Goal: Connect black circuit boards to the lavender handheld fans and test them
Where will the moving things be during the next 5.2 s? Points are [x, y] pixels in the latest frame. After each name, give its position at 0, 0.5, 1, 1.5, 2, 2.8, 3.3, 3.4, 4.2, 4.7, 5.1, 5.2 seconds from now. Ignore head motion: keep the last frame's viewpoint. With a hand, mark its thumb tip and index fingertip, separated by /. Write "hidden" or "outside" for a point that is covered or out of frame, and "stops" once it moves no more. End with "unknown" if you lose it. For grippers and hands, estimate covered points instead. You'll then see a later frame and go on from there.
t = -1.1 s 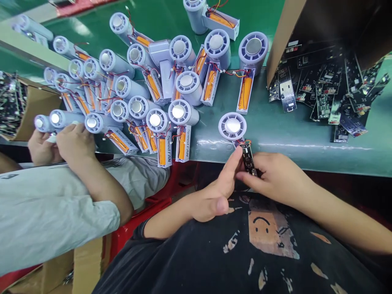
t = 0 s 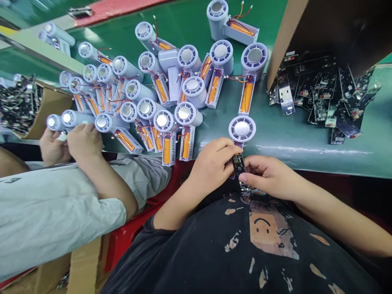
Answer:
lavender handheld fan: [241, 137] [240, 139] [240, 138] [239, 134] [239, 132] [238, 133] [235, 142] [237, 142] [238, 144] [243, 147] [246, 149] [248, 148]
black circuit board: [241, 173] [251, 172] [257, 169] [251, 160] [251, 158] [250, 157] [253, 157] [254, 157] [259, 150] [260, 150] [262, 149] [264, 149]
left hand: [230, 156]/[242, 153] [234, 156]/[243, 153] [240, 152]/[244, 147] [232, 141]/[234, 143] [231, 146]/[234, 144] [227, 148]/[232, 141] [223, 154]/[241, 141] [222, 146]/[241, 129] [242, 148]/[242, 131] [247, 148]/[250, 142] [250, 149]/[252, 142] [253, 148]/[255, 142]
right hand: [238, 176]/[245, 178] [244, 168]/[253, 174] [246, 158]/[254, 164] [243, 153]/[250, 161] [243, 150]/[248, 157] [242, 149]/[248, 156] [245, 148]/[246, 153] [245, 148]/[247, 154] [257, 151]/[252, 144] [260, 149]/[255, 140] [277, 151]/[273, 145] [274, 151]/[272, 145]

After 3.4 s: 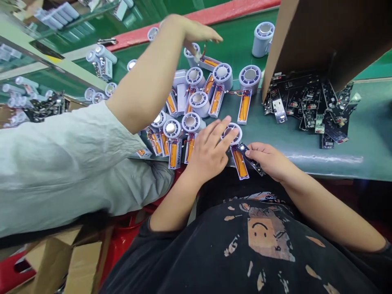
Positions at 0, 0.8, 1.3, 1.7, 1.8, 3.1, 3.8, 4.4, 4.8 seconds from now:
lavender handheld fan: [235, 146] [237, 151] [241, 154] [242, 156] [244, 155] outside stops
black circuit board: [252, 160] [256, 156] [258, 156] [258, 156] [259, 155] outside stops
lavender handheld fan: [247, 87] [247, 87] [247, 87] [247, 87] [247, 87] [255, 111] [263, 136] [261, 138] [259, 141]
left hand: [222, 150]/[238, 135] [240, 152]/[240, 137] [244, 151]/[247, 146] [247, 152]/[249, 147] [250, 152]/[252, 147] [257, 137]/[251, 118] [250, 138]/[253, 141] [254, 144]/[258, 146] [256, 131]/[257, 133]
right hand: [243, 151]/[245, 158] [254, 154]/[249, 148] [256, 153]/[251, 145] [271, 154]/[268, 150] [269, 155]/[267, 149] unknown

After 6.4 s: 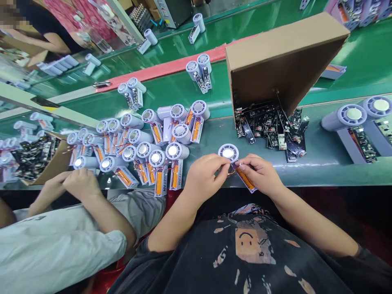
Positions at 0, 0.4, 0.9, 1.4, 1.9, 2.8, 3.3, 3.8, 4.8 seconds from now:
lavender handheld fan: [233, 161] [235, 161] [242, 166] [238, 165] [237, 163] [227, 159] stops
black circuit board: hidden hidden hidden hidden [207, 174] [213, 171] [217, 172] [216, 173] [218, 176]
left hand: [231, 165]/[234, 167] [236, 169]/[236, 171] [243, 161]/[249, 154] [250, 109]/[249, 112] [218, 176]/[215, 176] [226, 171]/[218, 177] [218, 171]/[220, 165] [218, 174]/[223, 168] [220, 176]/[226, 169]
right hand: [238, 165]/[233, 166] [237, 169]/[233, 171] [239, 167]/[236, 174] [241, 168]/[234, 170] [240, 170]/[233, 170] [225, 172]/[225, 175] [227, 168]/[226, 172] [227, 167]/[229, 175] [227, 168]/[229, 176]

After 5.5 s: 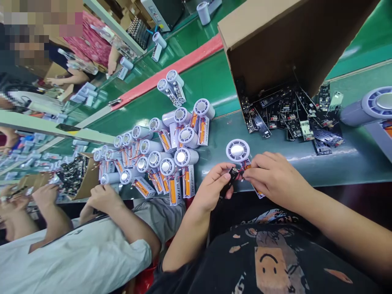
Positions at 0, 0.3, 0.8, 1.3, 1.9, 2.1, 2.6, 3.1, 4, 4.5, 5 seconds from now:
black circuit board: [229, 182] [229, 185] [229, 182] [232, 178] [236, 181] [238, 181] [232, 175] [233, 174] [234, 173] [237, 177] [233, 172]
left hand: [233, 173]/[234, 168] [236, 177]/[237, 167] [231, 182]/[234, 166] [222, 179]/[235, 171] [237, 180]/[247, 188] [237, 180]/[246, 185] [233, 176]/[237, 168] [236, 176]/[235, 163] [236, 178]/[239, 160] [239, 182]/[240, 164] [235, 181]/[232, 159]
right hand: [248, 177]/[246, 179] [245, 181]/[240, 179] [259, 167]/[257, 171] [259, 171]/[256, 173] [246, 172]/[244, 174] [245, 165]/[245, 170] [249, 160]/[241, 162] [243, 169]/[240, 173] [246, 165]/[244, 167] [241, 164]/[242, 161] [242, 174]/[241, 176]

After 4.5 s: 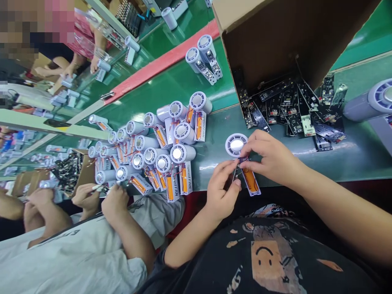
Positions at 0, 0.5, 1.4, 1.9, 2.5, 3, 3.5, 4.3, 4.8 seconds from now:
lavender handheld fan: [241, 157] [240, 154] [241, 154] [241, 154] [242, 155] [241, 156] [241, 156] [233, 163] [230, 163]
black circuit board: [235, 174] [231, 169] [231, 165] [228, 167] [231, 168] [228, 170] [256, 183] [266, 191] [250, 182]
left hand: [237, 179]/[238, 161] [233, 178]/[230, 156] [233, 169]/[234, 173] [230, 169]/[229, 157] [233, 172]/[237, 161] [231, 180]/[230, 158] [230, 178]/[237, 162] [240, 177]/[247, 172] [228, 173]/[232, 172]
right hand: [239, 161]/[240, 158] [240, 171]/[239, 173] [241, 169]/[237, 171] [240, 161]/[239, 163] [240, 158]/[242, 159] [243, 167]/[247, 153] [249, 185]/[253, 189] [255, 189]/[251, 195] [241, 187]/[250, 194]

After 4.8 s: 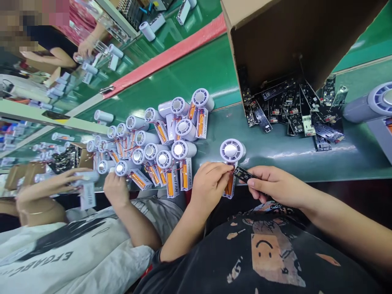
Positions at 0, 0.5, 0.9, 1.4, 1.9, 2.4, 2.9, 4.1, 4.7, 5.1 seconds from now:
black circuit board: [250, 179] [246, 175] [245, 173] [242, 170] [241, 169] [243, 169] [245, 169] [244, 163] stops
left hand: [229, 170]/[233, 169] [223, 168]/[227, 163] [223, 174]/[227, 166] [223, 175]/[228, 167] [224, 170]/[226, 163] [227, 163]/[226, 161] [224, 159]/[221, 160] [226, 168]/[223, 138] [227, 164]/[220, 144] [226, 164]/[220, 145]
right hand: [242, 183]/[250, 191] [241, 178]/[247, 188] [239, 177]/[243, 181] [235, 172]/[243, 180] [232, 168]/[240, 178] [236, 165]/[240, 175] [238, 165]/[240, 174] [248, 171]/[241, 159] [247, 168]/[238, 159] [248, 167]/[241, 162]

